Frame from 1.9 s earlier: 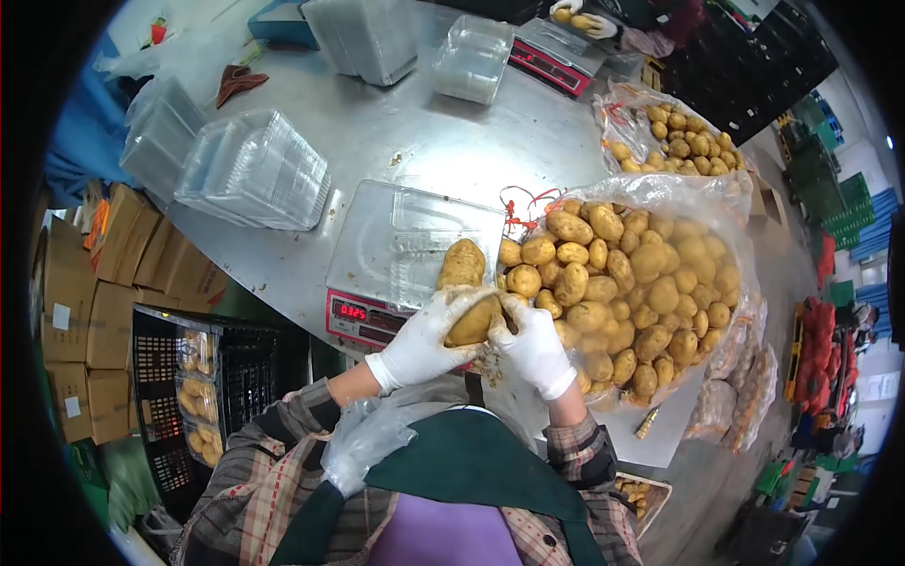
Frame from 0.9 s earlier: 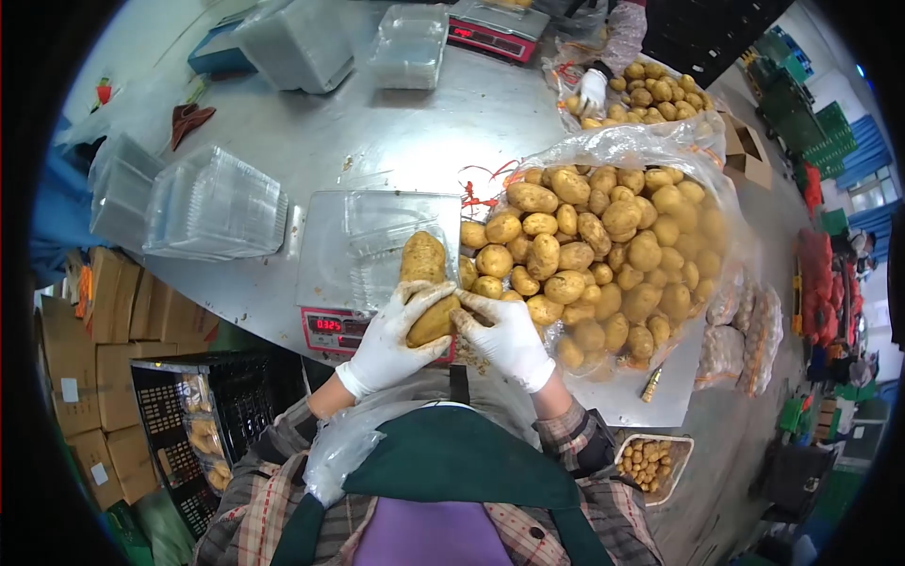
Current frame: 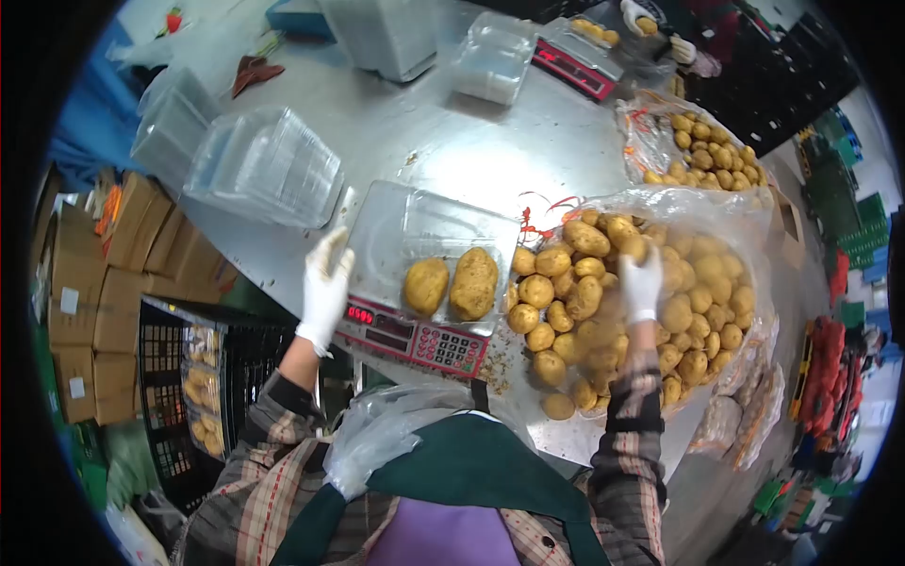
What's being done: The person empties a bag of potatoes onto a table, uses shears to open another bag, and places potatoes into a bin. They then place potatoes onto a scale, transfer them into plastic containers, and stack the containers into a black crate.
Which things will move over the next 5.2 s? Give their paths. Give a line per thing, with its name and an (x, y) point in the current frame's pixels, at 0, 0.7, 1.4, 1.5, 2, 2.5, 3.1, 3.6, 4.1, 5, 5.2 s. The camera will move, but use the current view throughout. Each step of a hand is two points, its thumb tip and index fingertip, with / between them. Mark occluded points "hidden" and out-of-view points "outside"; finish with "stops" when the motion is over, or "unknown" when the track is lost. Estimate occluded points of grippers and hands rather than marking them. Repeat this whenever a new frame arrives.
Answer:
long rough potato: (474, 283) (474, 283) (474, 283) (474, 283) (367, 287) (194, 467) hidden hidden hidden hidden hidden
large oval potato: (426, 286) (426, 286) (426, 286) (426, 286) (336, 278) (177, 459) hidden hidden hidden hidden hidden
clear plastic clamshell container: (450, 262) (450, 262) (448, 282) (448, 284) (348, 279) (184, 461) (197, 419) stops
plump yellow-brown potato: (632, 249) (463, 235) (498, 367) (485, 371) (352, 405) (356, 392) (397, 390) (555, 409) (570, 420) stops
clear plastic clamshell container: hidden hidden hidden hidden hidden hidden hidden (259, 155) (188, 137) (432, 262) (431, 258)
oblong speckled potato: hidden hidden hidden hidden hidden hidden hidden (549, 367) (557, 366) (415, 279) (414, 282)
smooth oval potato: hidden hidden hidden hidden hidden hidden hidden hidden hidden (584, 365) (573, 348)
left hand: (350, 255)/(343, 231) (369, 284)/(365, 267) (393, 314)/(398, 312) (396, 314)/(399, 315) (298, 321)/(294, 309) (165, 467)/(165, 458) (135, 348)/(119, 343) (266, 152)/(264, 147) (218, 159)/(221, 153) (432, 321)/(439, 275) (420, 309)/(429, 274)
right hand: (627, 251)/(642, 236) (493, 233)/(496, 208) (513, 318)/(512, 304) (505, 321)/(503, 315) (427, 321)/(425, 319) (410, 315)/(406, 304) (429, 360)/(426, 355) (525, 401)/(538, 391) (564, 373)/(568, 360) (533, 332)/(504, 317) (567, 343)/(579, 345)

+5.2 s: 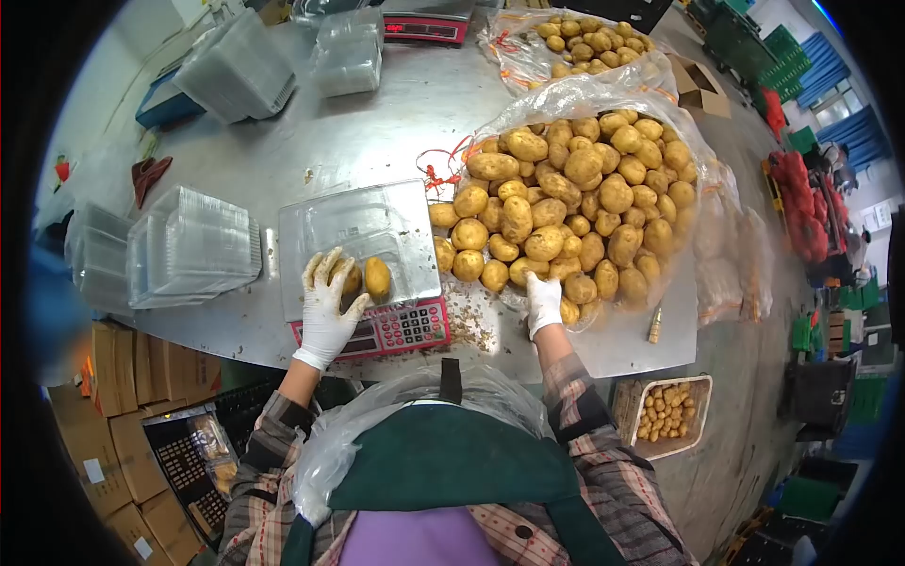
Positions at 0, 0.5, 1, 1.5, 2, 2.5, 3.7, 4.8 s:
clear plastic clamshell container: (356, 252) (357, 251) (355, 262) (355, 262) (355, 262) (346, 282) (244, 438) hidden
oblong speckled potato: (346, 279) (339, 281) (336, 277) (330, 278) (330, 278) (330, 278) (217, 433) hidden
small yellow potato: (376, 277) (376, 277) (376, 277) (376, 277) (376, 277) (376, 277) (246, 459) hidden
smooth oval potato: (529, 270) (530, 272) (348, 308) (351, 304) (351, 304) (351, 304) (232, 461) hidden
small round potato: hidden hidden hidden (494, 266) (363, 260) (363, 260) (235, 434) hidden
left hand: (360, 298)/(352, 263) (339, 296)/(330, 265) (345, 300)/(327, 263) (274, 307)/(264, 289) (245, 318)/(241, 302) (293, 335)/(315, 329) (208, 471)/(212, 456) (173, 237)/(176, 238)
right hand: (520, 268)/(535, 266) (521, 268)/(540, 274) (450, 272)/(451, 246) (480, 282)/(496, 245) (395, 239)/(383, 225) (383, 230)/(378, 211) (350, 310)/(344, 297) (459, 268)/(482, 240)

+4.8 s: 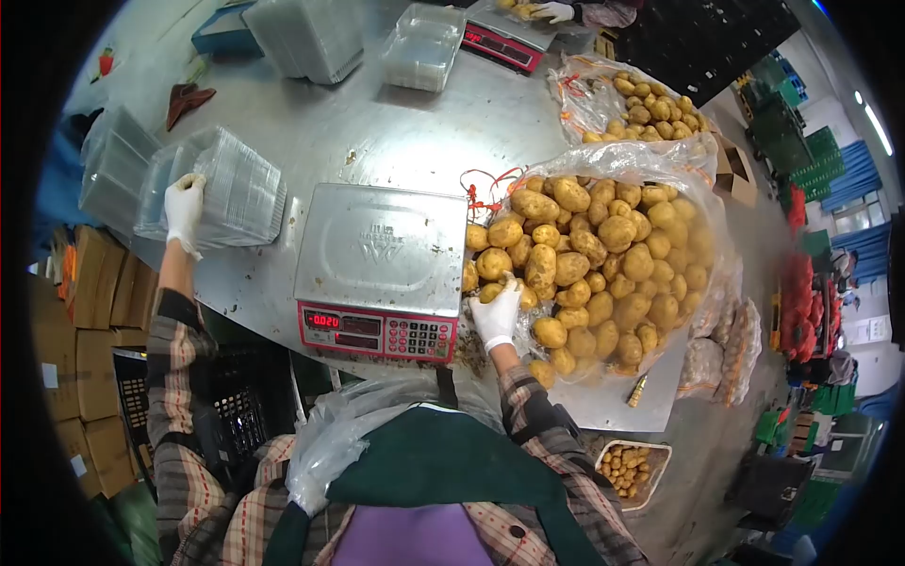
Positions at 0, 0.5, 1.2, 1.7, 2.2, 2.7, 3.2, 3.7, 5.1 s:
clear plastic clamshell container: (195, 177) (375, 248) (395, 249) (394, 248) (394, 248) (394, 248) (394, 248) (393, 264) (383, 260)
round yellow potato: hidden hidden (495, 262) (366, 274) (376, 277) stops
round golden potato: hidden hidden (556, 334) (556, 334) (531, 300) (396, 244) stops
left hand: (202, 176)/(204, 178) (352, 284)/(361, 279) (360, 290)/(349, 252) (394, 301)/(383, 251) (384, 296)/(381, 254) (297, 275)/(297, 258) (288, 286)/(295, 278) (352, 289)/(332, 256) (342, 296)/(340, 287)
right hand: (479, 294)/(507, 274) (489, 269)/(493, 245) (494, 274)/(503, 247) (503, 296)/(505, 294) (523, 316)/(542, 285) (466, 238)/(464, 231) (456, 174)/(460, 164) (439, 301)/(451, 275) (461, 289)/(457, 283)

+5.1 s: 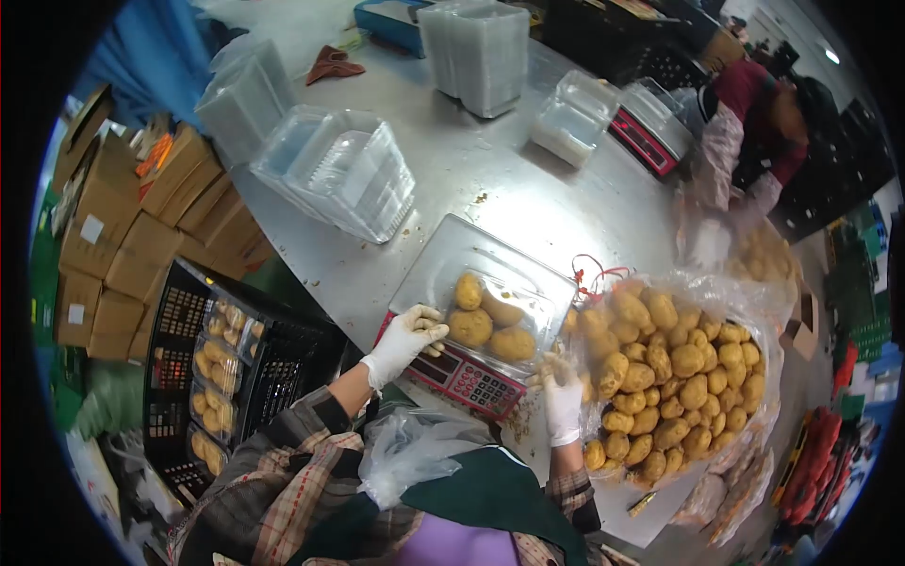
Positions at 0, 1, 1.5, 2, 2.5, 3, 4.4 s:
clear plastic clamshell container: (492, 314) (204, 341) (247, 397) hidden hidden hidden hidden
round yellow potato: (470, 327) (197, 343) (248, 403) hidden hidden hidden hidden
oval yellow potato: (512, 344) (215, 380) (257, 393) hidden hidden hidden hidden
round golden potato: (468, 291) (187, 299) (241, 380) hidden hidden hidden hidden
clear plastic clamshell container: hidden hidden hidden (346, 162) (339, 157) (341, 155) (319, 161)
smooth round yellow potato: hidden hidden hidden hidden (622, 445) hidden (609, 432)
stack of clear plastic containers: (337, 171) (337, 171) (337, 171) (337, 171) (337, 171) (337, 171) (340, 193)
left hand: (443, 331)/(442, 320) (170, 336)/(181, 322) (236, 405)/(240, 418) (364, 161)/(358, 156) (346, 153)/(345, 160) (348, 152)/(341, 160) (316, 185)/(312, 183)
right hand: (548, 366)/(545, 359) (441, 374)/(441, 352) (461, 373)/(456, 360) (493, 411)/(496, 398) (621, 449)/(631, 445) (611, 422)/(640, 418) (638, 436)/(606, 415)

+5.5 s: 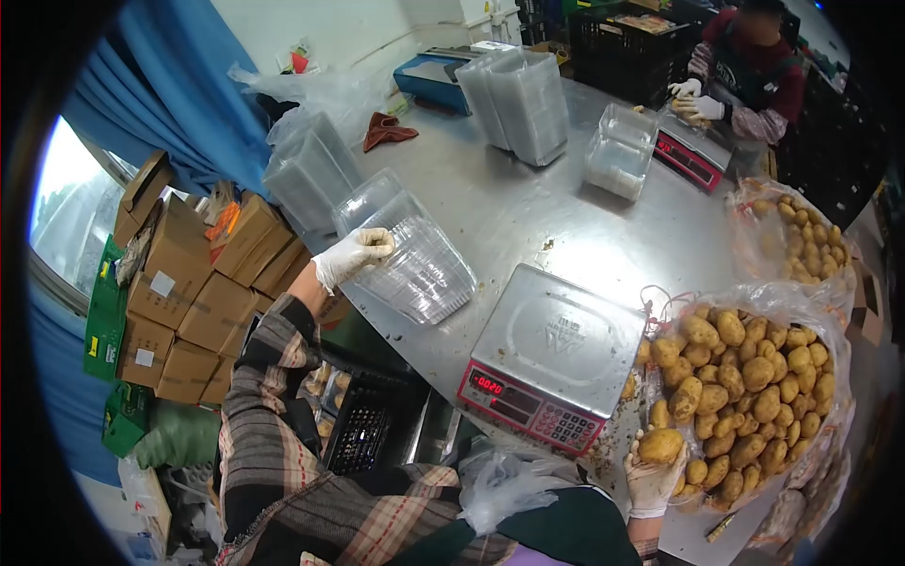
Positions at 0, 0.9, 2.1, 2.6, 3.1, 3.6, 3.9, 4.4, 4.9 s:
plump yellow-brown potato: hidden hidden hidden (653, 486) (654, 475) (655, 461) (621, 471) (614, 475) (596, 477)
clear plastic clamshell container: (389, 233) (385, 229) (341, 183) (555, 334) stops
smooth round yellow potato: (660, 446) (657, 449) (656, 459) (634, 517) (662, 513) (682, 506) (679, 508) (647, 510) (629, 507)
oval golden potato: hidden hidden hidden (681, 480) (683, 480) (685, 473) (675, 463) (647, 448) (628, 453)
left hand: (392, 249)/(389, 252) (394, 238)/(390, 244) (349, 199)/(343, 191) (546, 405)/(565, 386) (647, 497)/(664, 495) (664, 466)/(673, 451) (661, 449)/(661, 452) (660, 452)/(662, 444) (638, 466)/(647, 442)
right hand: (690, 442)/(656, 427) (685, 445)/(653, 431) (680, 451)/(652, 439) (648, 491)/(642, 489) (677, 485)/(691, 478) (695, 474)/(689, 464) (688, 470)/(681, 449) (657, 467)/(648, 457) (637, 470)/(628, 466)

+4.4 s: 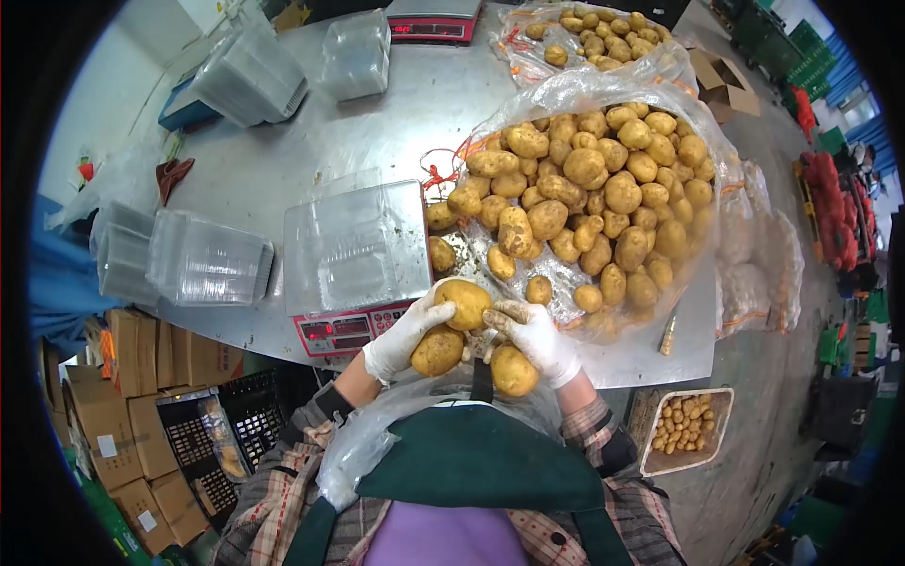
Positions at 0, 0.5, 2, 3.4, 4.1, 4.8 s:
plump yellow-brown potato: (437, 351) (425, 361) (301, 287) (295, 290) (274, 518) hidden
clear plastic clamshell container: (349, 252) (349, 252) (349, 252) (349, 249) (291, 508) hidden
smooth round yellow potato: (513, 369) (492, 374) (333, 279) (329, 293) (296, 525) hidden
oval golden potato: (462, 304) (451, 319) (314, 255) (309, 258) (278, 504) hidden
left hand: (454, 302)/(474, 291) (450, 328)/(458, 298) (253, 298)/(258, 288) (282, 303)/(282, 302) (266, 526)/(270, 517) (182, 271)/(183, 272)
right hand: (487, 318)/(480, 312) (473, 332)/(463, 333) (417, 230)/(411, 208) (371, 284)/(371, 279) (304, 345)/(306, 334) (375, 347)/(373, 331)

